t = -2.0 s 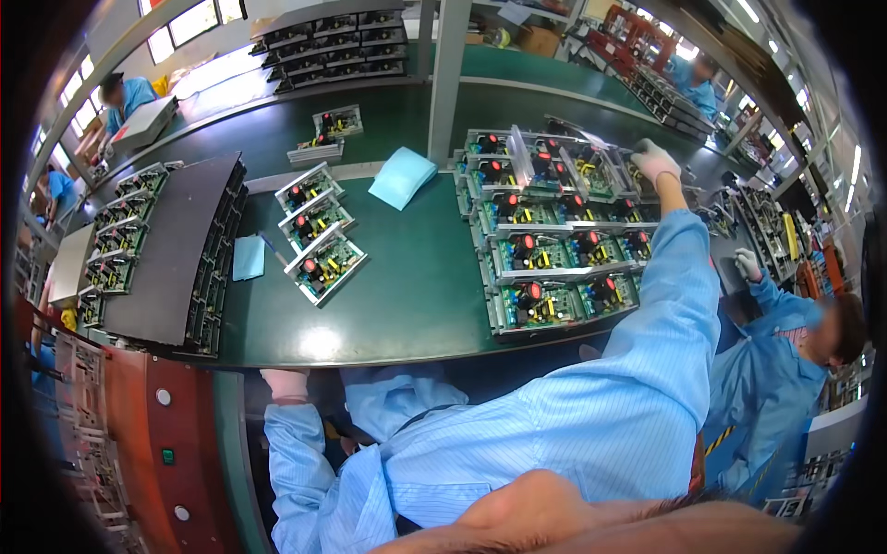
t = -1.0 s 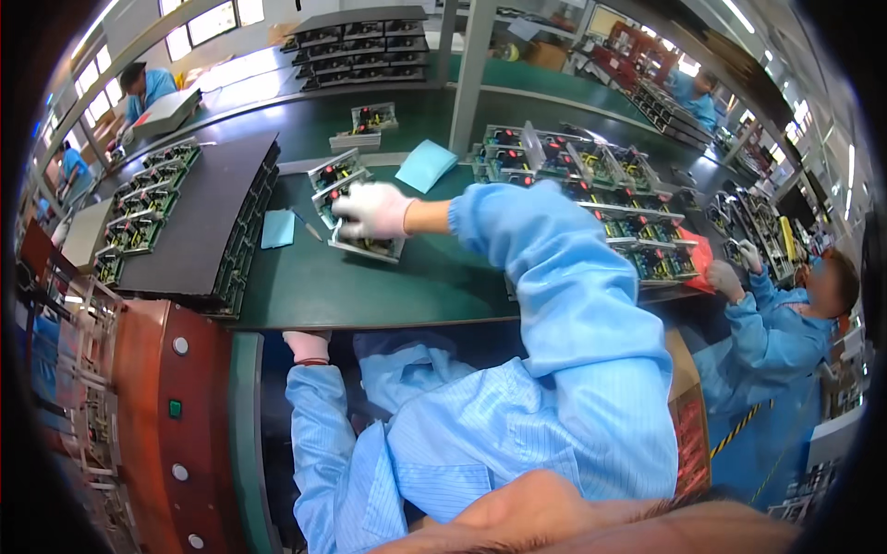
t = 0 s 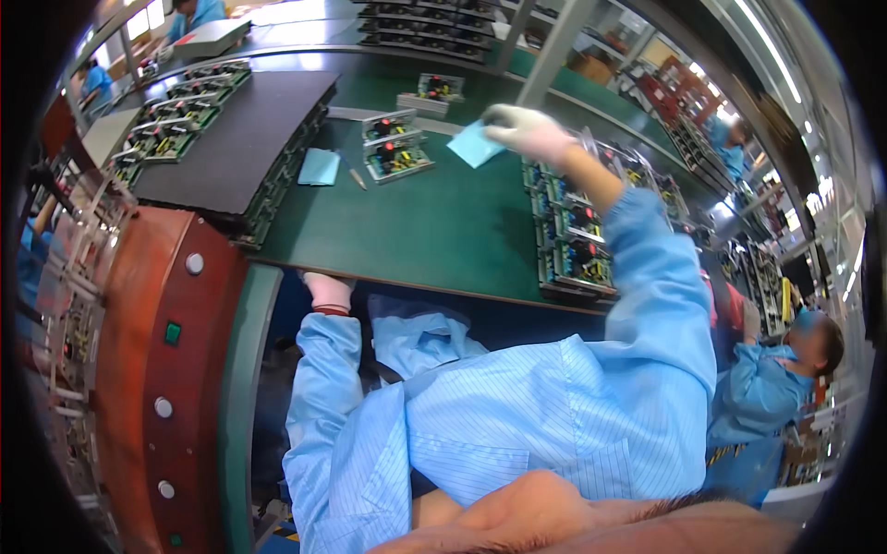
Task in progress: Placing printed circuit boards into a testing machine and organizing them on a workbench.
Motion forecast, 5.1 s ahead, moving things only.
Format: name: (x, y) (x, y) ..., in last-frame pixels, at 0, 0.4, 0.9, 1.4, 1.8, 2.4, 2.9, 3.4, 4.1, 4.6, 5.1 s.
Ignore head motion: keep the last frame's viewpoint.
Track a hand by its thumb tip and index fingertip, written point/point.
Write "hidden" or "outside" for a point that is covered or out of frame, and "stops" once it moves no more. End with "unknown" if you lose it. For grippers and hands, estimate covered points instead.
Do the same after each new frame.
circuit board in metal frame: (398, 159) (407, 167) (509, 144) (628, 225) hidden hidden hidden hidden hidden hidden hidden
circuit board in metal frame: (389, 129) (389, 129) (389, 129) (389, 129) (389, 129) (430, 174) (489, 191) (489, 191) hidden hidden hidden
circuit board in metal frame: (423, 104) (423, 104) (423, 104) (423, 104) (423, 104) (423, 104) (444, 111) (387, 71) (255, 145) (229, 141) (229, 141)
left hand: (302, 255)/(314, 244) (313, 258)/(325, 247) (308, 252)/(320, 245) (310, 253)/(321, 244) (317, 262)/(327, 252) (350, 276)/(338, 268) (354, 295)/(336, 282) (327, 277)/(337, 269) (298, 388)/(312, 376) (323, 360)/(334, 358) (335, 367)/(339, 372)
right hand: (489, 134)/(488, 125) (398, 165)/(391, 149) (499, 113)/(504, 109) (619, 199)/(621, 188) (450, 118)/(451, 108) (415, 168)/(420, 152) (446, 100)/(448, 129) (407, 74)/(401, 91) (256, 124)/(269, 128) (218, 165)/(200, 159) (259, 338)/(250, 344)

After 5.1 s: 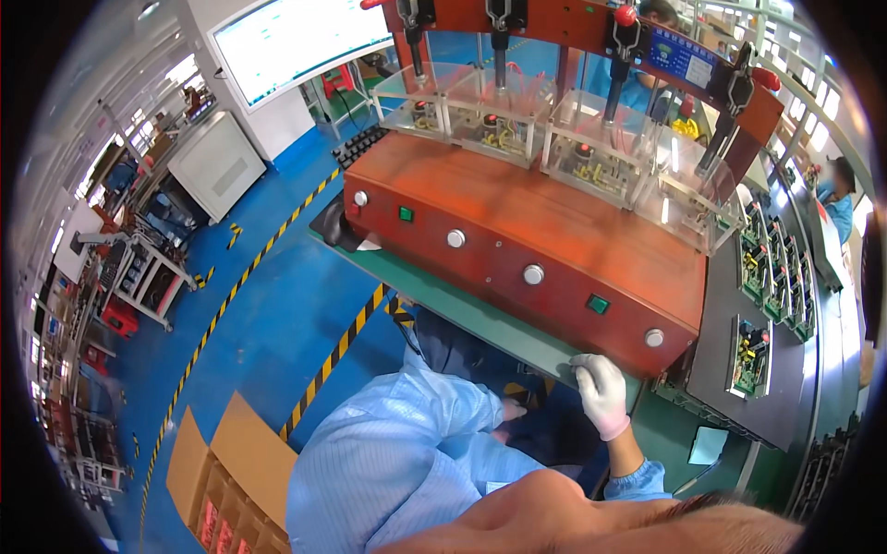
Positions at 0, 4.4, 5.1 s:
left hand: (521, 410)/(516, 410) (508, 439)/(509, 436) (501, 436)/(505, 431)

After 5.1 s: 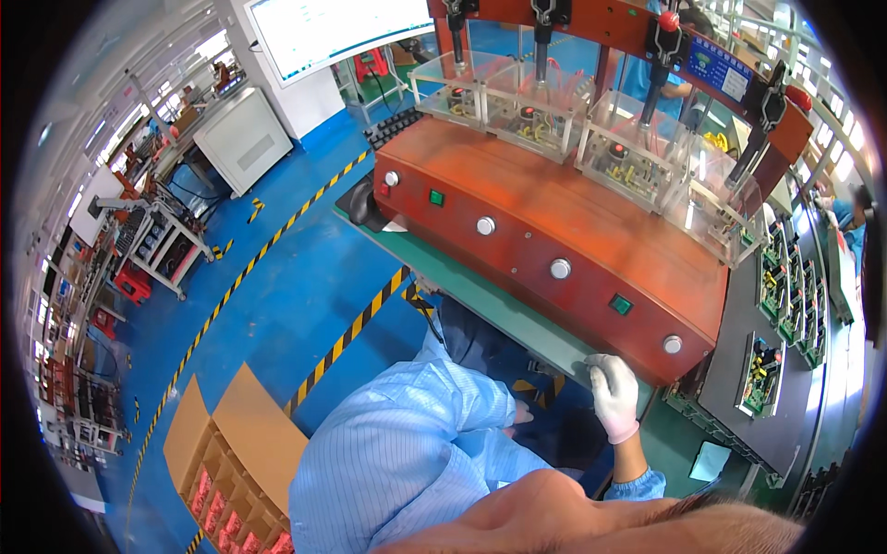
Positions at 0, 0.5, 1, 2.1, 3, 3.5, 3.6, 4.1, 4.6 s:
left hand: (506, 433)/(509, 428) (507, 424)/(512, 418) (510, 419)/(515, 412) (520, 420)/(517, 414) (556, 408)/(550, 404) (540, 406)/(535, 402) (540, 412)/(534, 408) (518, 418)/(512, 415) (511, 412)/(504, 410)

